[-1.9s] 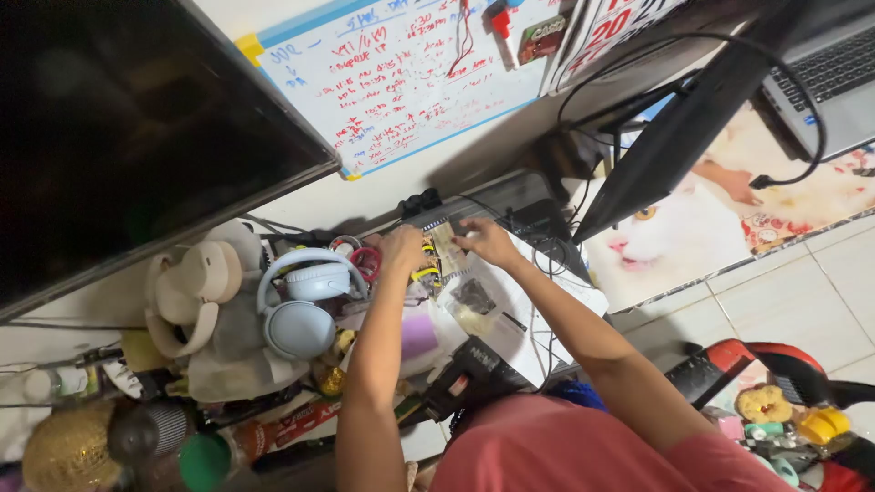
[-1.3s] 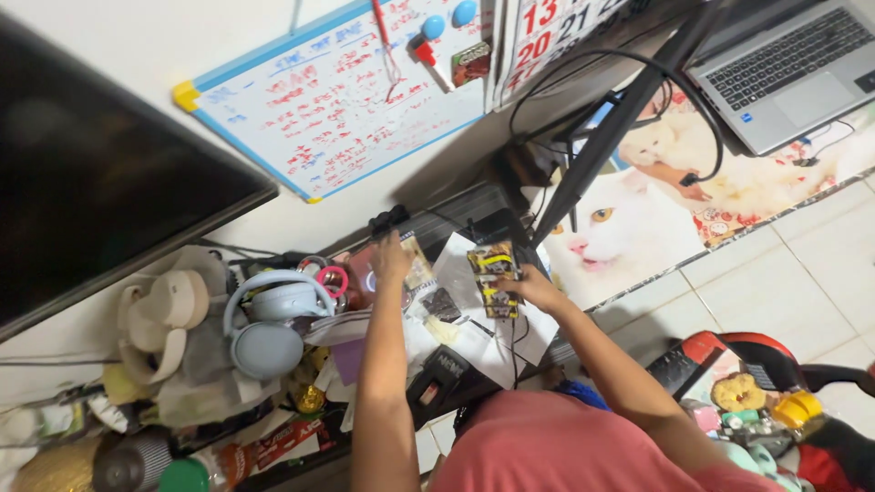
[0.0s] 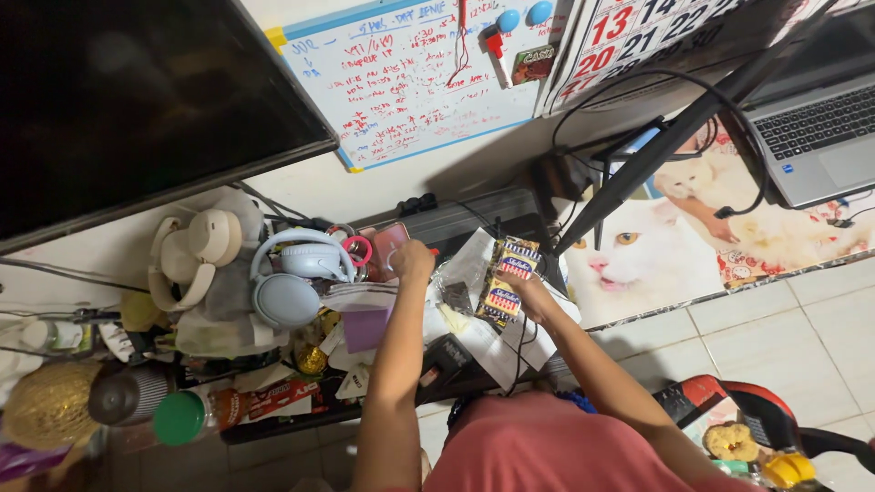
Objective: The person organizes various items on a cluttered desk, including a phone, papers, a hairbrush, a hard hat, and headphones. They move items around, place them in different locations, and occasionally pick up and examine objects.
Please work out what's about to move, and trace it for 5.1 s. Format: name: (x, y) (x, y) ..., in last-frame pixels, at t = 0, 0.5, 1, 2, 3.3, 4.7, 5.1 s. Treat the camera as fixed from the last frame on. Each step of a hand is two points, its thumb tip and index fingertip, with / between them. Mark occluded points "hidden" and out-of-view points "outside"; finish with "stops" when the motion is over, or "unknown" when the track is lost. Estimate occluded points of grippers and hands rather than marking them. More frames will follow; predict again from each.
cracker packets: (507, 280) (510, 282) (537, 260) (697, 389) (580, 358) (385, 467) outside
phone in pink case: (390, 247) (423, 202) (504, 276) (735, 401) (606, 331) outside outside
pill blister pack: (455, 295) (455, 295) (455, 295) (455, 295) (524, 295) hidden outside
left hand: (428, 248)/(420, 250) (424, 222)/(416, 224) (470, 272)/(466, 266) (689, 335)/(708, 317) (511, 298)/(517, 304) outside outside
right hand: (501, 274)/(498, 268) (502, 277)/(499, 273) (509, 273)/(503, 266) (750, 408)/(720, 374) (614, 326)/(579, 308) outside/(385, 491) outside

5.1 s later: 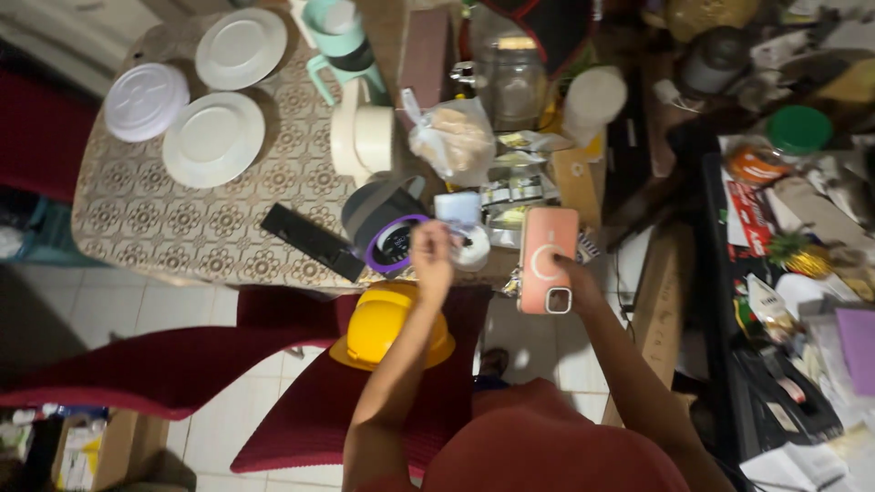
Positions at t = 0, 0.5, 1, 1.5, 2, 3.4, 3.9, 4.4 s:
cracker packets: (584, 249) (424, 305) (332, 194) (301, 238) hidden hidden hidden hidden
phone in pink case: (548, 260) (444, 275) (316, 225) (325, 225) (318, 192) stops
white printed paper sheets: (790, 467) (790, 467) (790, 467) (790, 467) (790, 467) (790, 467) (808, 446) outside
small crumpled white scrap: hidden hidden hidden (354, 258) (406, 241) hidden hidden hidden
left hand: (440, 231)/(442, 230) (316, 248)/(312, 248) (334, 239)/(314, 229) (319, 234)/(301, 237) (317, 213)/(305, 200) (813, 403)/(834, 404) (842, 434)/(851, 429) (872, 464)/outside
right hand: (555, 260)/(543, 253) (448, 270)/(440, 258) (353, 210)/(355, 204) (353, 249)/(333, 242) (404, 232)/(385, 223) outside (789, 453)/outside outside

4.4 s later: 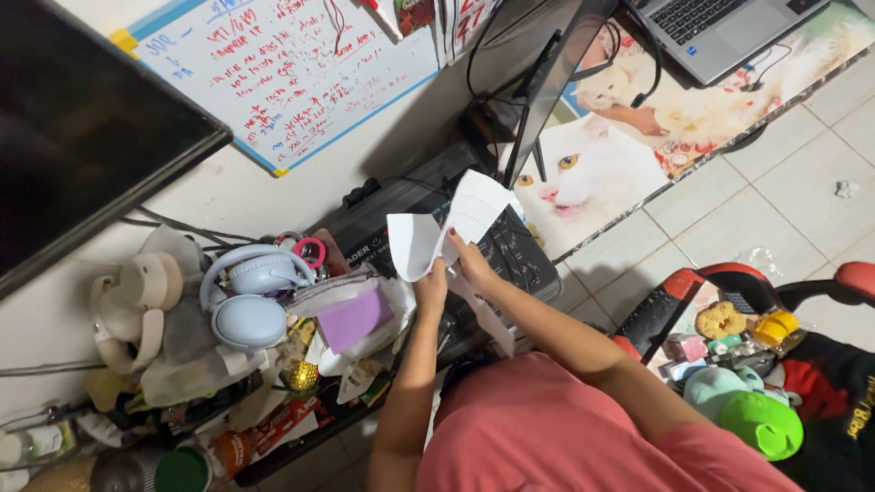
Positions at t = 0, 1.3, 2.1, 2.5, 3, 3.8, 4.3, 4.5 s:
white printed paper sheets: (448, 235) (435, 336) (416, 442) outside outside outside outside outside
left hand: (440, 261)/(441, 251) (394, 365)/(378, 353) outside outside outside outside outside outside
right hand: (453, 232)/(436, 237) (472, 293)/(446, 271) (420, 403)/(403, 397) outside outside outside outside outside

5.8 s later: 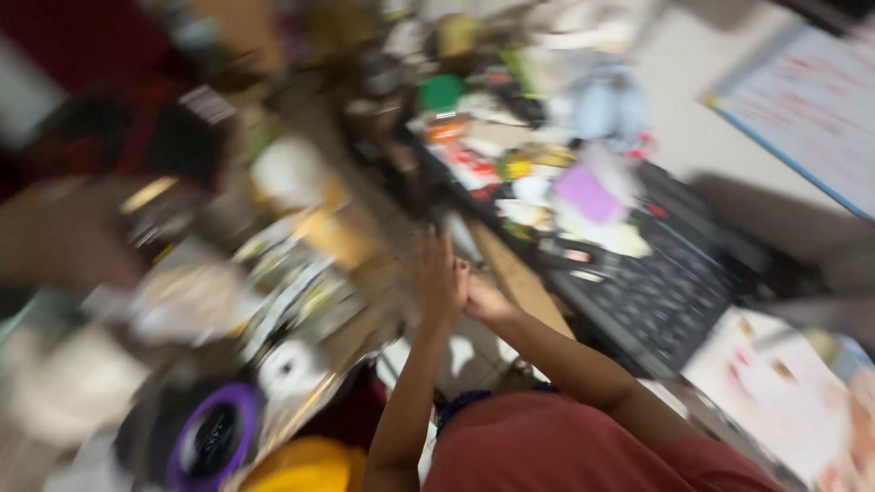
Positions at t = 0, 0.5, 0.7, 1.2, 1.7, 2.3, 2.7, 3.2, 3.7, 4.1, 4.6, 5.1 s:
translucent white plastic pouch: (598, 174) (598, 174) (598, 174) (605, 179) (661, 217) (739, 239) (737, 213) (654, 194) (501, 251) (409, 265) (339, 322) (321, 326)
purple square pad: (588, 193) (588, 193) (588, 193) (588, 193) (588, 193) (632, 239) (594, 217) stops
left hand: (464, 264)/(445, 231) (531, 209)/(535, 190) (541, 191)/(543, 172) (550, 195)/(546, 162) (575, 199)/(576, 190) (652, 228)/(673, 183) (663, 212)/(668, 202) (635, 225)/(660, 194) (500, 249)/(491, 231) (377, 278)/(349, 254) (325, 330)/(315, 340) (335, 339)/(314, 357)
right hand: (453, 267)/(436, 258) (613, 289)/(608, 279) (608, 243)/(618, 236) (622, 205)/(623, 205) (698, 243)/(680, 244) (786, 240)/(773, 226) (821, 253)/(805, 238) (649, 226)/(634, 226) (508, 250)/(502, 216) (428, 243)/(426, 247) (362, 305)/(363, 282) (341, 298)/(346, 280)

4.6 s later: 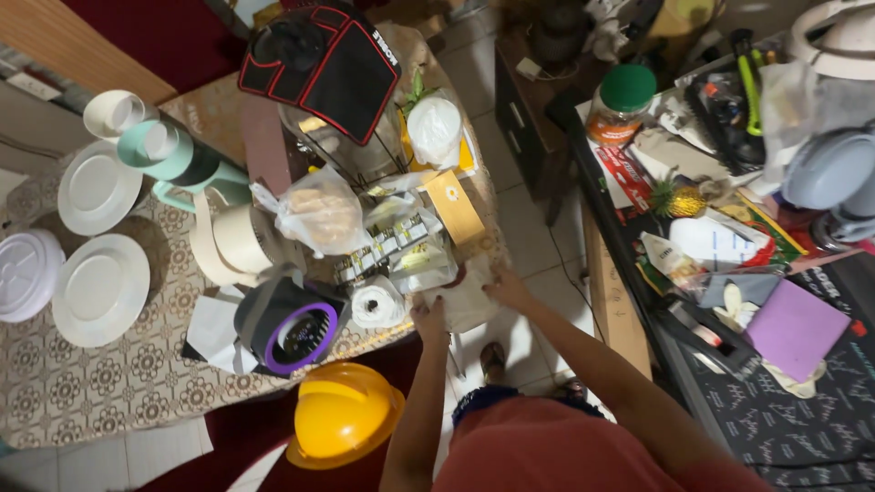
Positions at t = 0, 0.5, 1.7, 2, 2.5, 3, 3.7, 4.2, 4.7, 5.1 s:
translucent white plastic pouch: (458, 294) (441, 291) hidden hidden hidden hidden hidden hidden hidden hidden
left hand: (439, 292)/(422, 294) (447, 307)/(418, 310) (723, 232)/(720, 212) (739, 235)/(750, 220) (754, 240)/(765, 235) (779, 273)/(814, 264) outside outside outside outside
right hand: (482, 286)/(489, 262) (464, 268)/(474, 252) (716, 248)/(741, 233) (743, 234)/(760, 225) (772, 245)/(778, 239) (838, 282)/(874, 290) outside outside outside outside

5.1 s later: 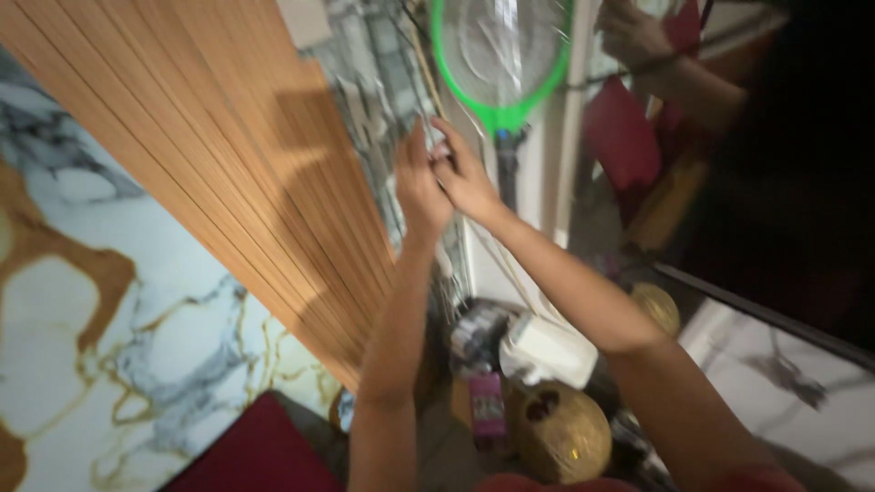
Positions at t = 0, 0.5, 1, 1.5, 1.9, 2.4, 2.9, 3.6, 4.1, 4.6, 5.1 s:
left hand: (442, 158)/(418, 120) (370, 86)/(348, 42) (458, 172)/(434, 132) outside outside outside outside outside outside outside outside
right hand: (438, 164)/(434, 122) (382, 95)/(372, 64) (456, 178)/(462, 147) outside outside outside outside outside outside outside outside

